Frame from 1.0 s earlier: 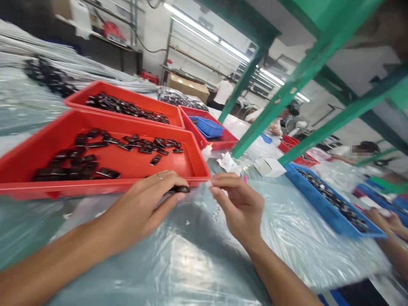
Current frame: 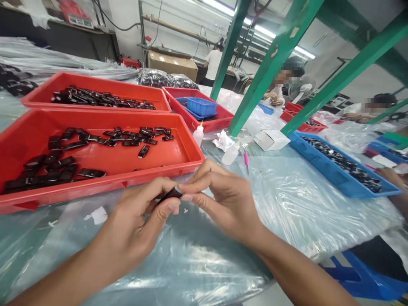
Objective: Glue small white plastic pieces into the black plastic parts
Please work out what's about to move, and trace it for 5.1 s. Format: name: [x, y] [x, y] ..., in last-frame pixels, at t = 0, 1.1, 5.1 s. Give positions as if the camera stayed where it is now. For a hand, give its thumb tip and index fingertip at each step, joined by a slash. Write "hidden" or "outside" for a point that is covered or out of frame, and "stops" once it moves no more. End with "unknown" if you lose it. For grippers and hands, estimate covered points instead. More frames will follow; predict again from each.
small white plastic piece: [178, 190] [173, 198] hidden
left hand: [179, 198]/[180, 208] [169, 199]/[173, 205] unknown
right hand: [180, 199]/[178, 200] [181, 204]/[187, 205] [293, 143]/[268, 137]

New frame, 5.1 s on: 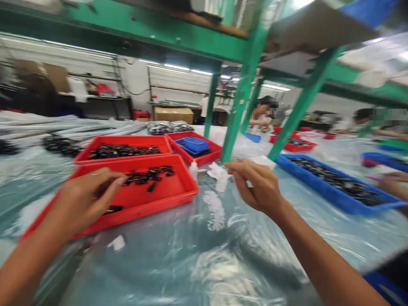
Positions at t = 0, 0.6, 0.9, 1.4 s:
black plastic part: hidden hidden [111, 211] [136, 202]
right hand: [236, 174]/[222, 172] [211, 194]/[203, 194] [209, 196]/[201, 196] [223, 181]/[226, 169]

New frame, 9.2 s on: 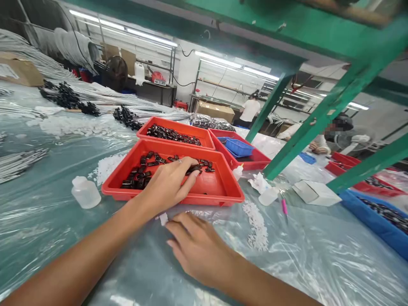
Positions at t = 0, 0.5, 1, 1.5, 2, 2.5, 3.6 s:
black plastic part: [193, 169] [200, 178] [209, 192] [217, 213] [223, 216] hidden [223, 234]
small white plastic piece: hidden hidden [219, 227] [231, 210] [230, 215] hidden [237, 235]
left hand: [196, 170]/[198, 168] [203, 178]/[205, 181] [211, 193]/[213, 194] [221, 214]/[227, 215] [222, 216]/[234, 218] unknown
right hand: [178, 236]/[170, 230] [170, 231]/[161, 221] [218, 224]/[214, 229] [233, 214]/[233, 217] [235, 219]/[231, 225] [254, 240]/[255, 245] [249, 237]/[243, 238]

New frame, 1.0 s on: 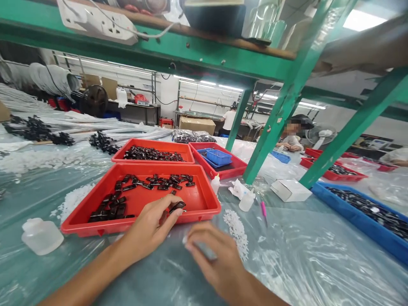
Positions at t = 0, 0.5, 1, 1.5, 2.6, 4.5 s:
black plastic part: [177, 207] [185, 226] [189, 228] hidden [194, 247] [205, 258]
small white plastic piece: [186, 241] [194, 221] [196, 226] hidden [205, 245] [210, 257]
left hand: [178, 207]/[181, 207] [188, 226]/[195, 226] [189, 229]/[200, 229] unknown
right hand: [185, 238]/[180, 244] [197, 225]/[196, 228] [199, 230]/[195, 237] [231, 247]/[231, 251] [211, 245]/[209, 247] [208, 243]/[215, 262]

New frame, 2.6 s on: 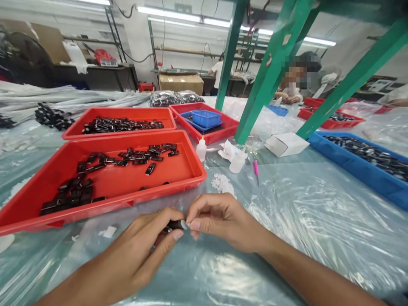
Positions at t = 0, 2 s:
black plastic part: [175, 225] [190, 233]
small white plastic piece: [184, 224] [193, 234]
left hand: [176, 231]/[187, 224] [188, 243]/[192, 231]
right hand: [186, 229]/[187, 228] [186, 223]/[199, 238]

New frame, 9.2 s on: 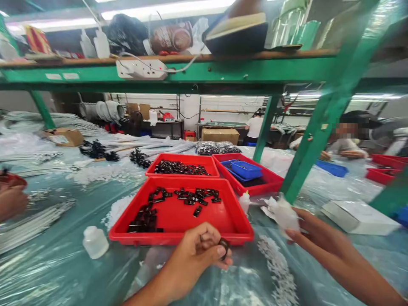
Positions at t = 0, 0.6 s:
translucent glue bottle: [286, 218] [265, 262]
black plastic part: [223, 247] [221, 259]
left hand: [229, 242]/[220, 246] [218, 260]/[222, 252]
right hand: [281, 224]/[273, 210] [271, 273]/[261, 251]

